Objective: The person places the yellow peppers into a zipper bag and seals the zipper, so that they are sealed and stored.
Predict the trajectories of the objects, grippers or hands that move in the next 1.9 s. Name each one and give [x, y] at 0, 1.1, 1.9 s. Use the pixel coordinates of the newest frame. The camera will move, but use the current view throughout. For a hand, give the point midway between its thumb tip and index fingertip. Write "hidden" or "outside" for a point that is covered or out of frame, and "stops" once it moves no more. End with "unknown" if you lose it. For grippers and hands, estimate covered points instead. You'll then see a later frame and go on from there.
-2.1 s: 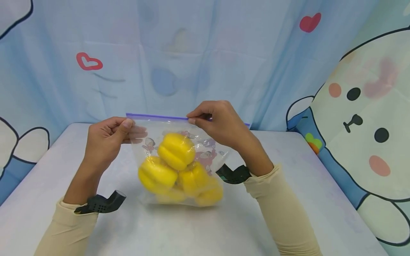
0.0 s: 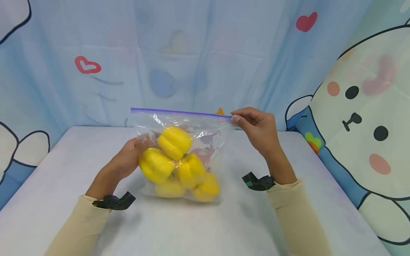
clear zipper bag of yellow peppers: [181, 156] [188, 169] [189, 171]
left hand: [170, 136] [176, 146] [172, 149]
right hand: [244, 117] [222, 157] [228, 157]

